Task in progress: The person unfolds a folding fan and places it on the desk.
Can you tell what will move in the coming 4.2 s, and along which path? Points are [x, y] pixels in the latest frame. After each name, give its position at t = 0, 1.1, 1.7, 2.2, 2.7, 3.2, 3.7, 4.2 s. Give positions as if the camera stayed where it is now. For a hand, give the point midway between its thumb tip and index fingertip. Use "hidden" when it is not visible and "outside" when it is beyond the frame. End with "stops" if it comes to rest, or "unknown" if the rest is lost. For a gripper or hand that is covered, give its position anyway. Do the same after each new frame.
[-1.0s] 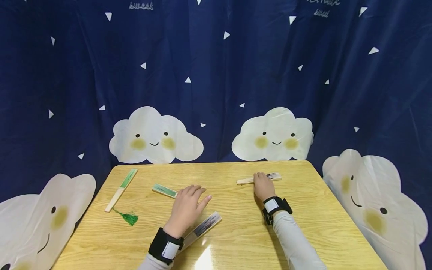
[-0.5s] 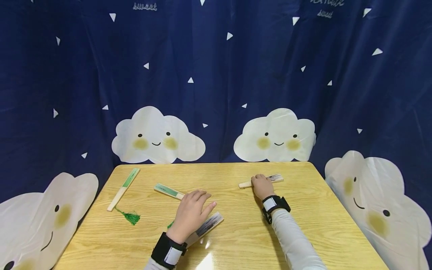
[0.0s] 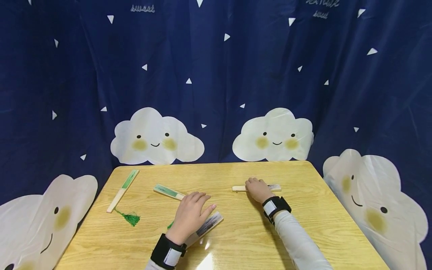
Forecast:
white floral folding fan: [257, 188] [238, 186] [235, 191] [227, 184] [229, 182] [226, 185] [227, 185] [226, 177]
left hand: [215, 201] [218, 193] [220, 200] [215, 196] [220, 197] [223, 198] stops
right hand: [250, 187] [230, 191] [228, 194] [236, 192] [228, 192] [228, 196] [231, 199] [239, 199]

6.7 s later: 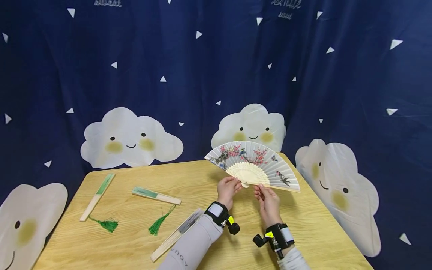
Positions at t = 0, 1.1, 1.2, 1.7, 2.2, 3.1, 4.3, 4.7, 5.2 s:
white floral folding fan: [251, 164] [265, 178] [264, 178] [268, 179] stops
left hand: [239, 179] [256, 184] [257, 184] [254, 186] [255, 187] [231, 182] [180, 238] [178, 241] [175, 241]
right hand: [261, 184] [273, 189] [273, 189] [273, 191] [275, 191] [258, 188] [227, 218] [227, 221] [228, 223]

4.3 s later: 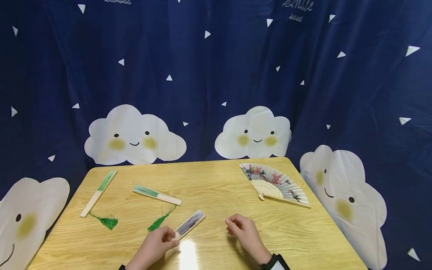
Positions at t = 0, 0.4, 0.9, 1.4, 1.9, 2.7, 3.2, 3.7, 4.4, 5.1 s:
white floral folding fan: [178, 235] [178, 235] [177, 235] [177, 235] [188, 217] [214, 212] [214, 212] [214, 212] [213, 200] [211, 191]
left hand: [179, 239] [177, 243] [174, 242] [173, 243] [185, 226] [213, 219] [213, 217] [212, 218] [205, 213] [197, 209]
right hand: [228, 222] [228, 225] [228, 227] [229, 227] [225, 221] [213, 220] [215, 222] [217, 222] [223, 216] [232, 213]

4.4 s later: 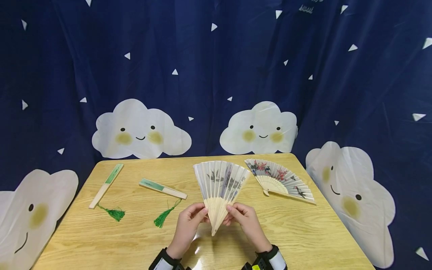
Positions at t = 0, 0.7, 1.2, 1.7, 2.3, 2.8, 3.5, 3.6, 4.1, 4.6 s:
white floral folding fan: [218, 194] [217, 186] [216, 180] [217, 182] [233, 197] [241, 205] [245, 206] stops
left hand: [211, 207] [203, 204] [199, 204] [200, 205] [215, 208] [222, 211] [227, 209] [226, 210] [217, 212] [200, 199]
right hand: [228, 210] [237, 208] [239, 209] [240, 209] [250, 218] [254, 225] [258, 225] [259, 225] [259, 228] [251, 226]

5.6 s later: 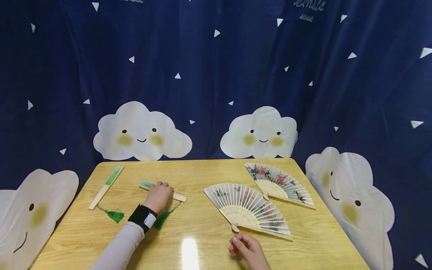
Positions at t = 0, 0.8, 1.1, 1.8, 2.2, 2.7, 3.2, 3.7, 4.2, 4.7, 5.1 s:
green folding fan with tassel: [163, 191] [161, 201] [166, 202] [184, 207] [189, 211] [212, 190] [208, 195] [207, 197] [211, 204] [213, 197] [214, 186]
left hand: [171, 192] [172, 199] [179, 202] [200, 209] [205, 212] [216, 214] [211, 198] [210, 201] [213, 207] [209, 206] [200, 200]
right hand: [233, 240] [219, 228] [217, 218] [208, 211] [210, 212] [223, 201] [216, 211] [214, 212] [218, 208] [225, 203] [233, 202]

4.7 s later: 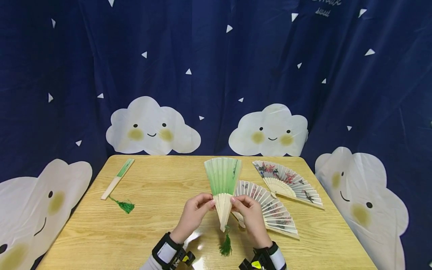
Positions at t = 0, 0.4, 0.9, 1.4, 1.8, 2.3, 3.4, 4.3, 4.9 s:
green folding fan with tassel: [223, 191] [224, 181] [218, 173] [217, 176] [215, 187] [210, 199] [201, 221] [205, 226] [214, 229]
left hand: [217, 201] [209, 195] [198, 191] [194, 194] [191, 201] [184, 204] [172, 224] [178, 230] [187, 233]
right hand: [233, 199] [242, 198] [244, 201] [241, 206] [236, 214] [226, 228] [216, 255] [220, 259] [227, 261]

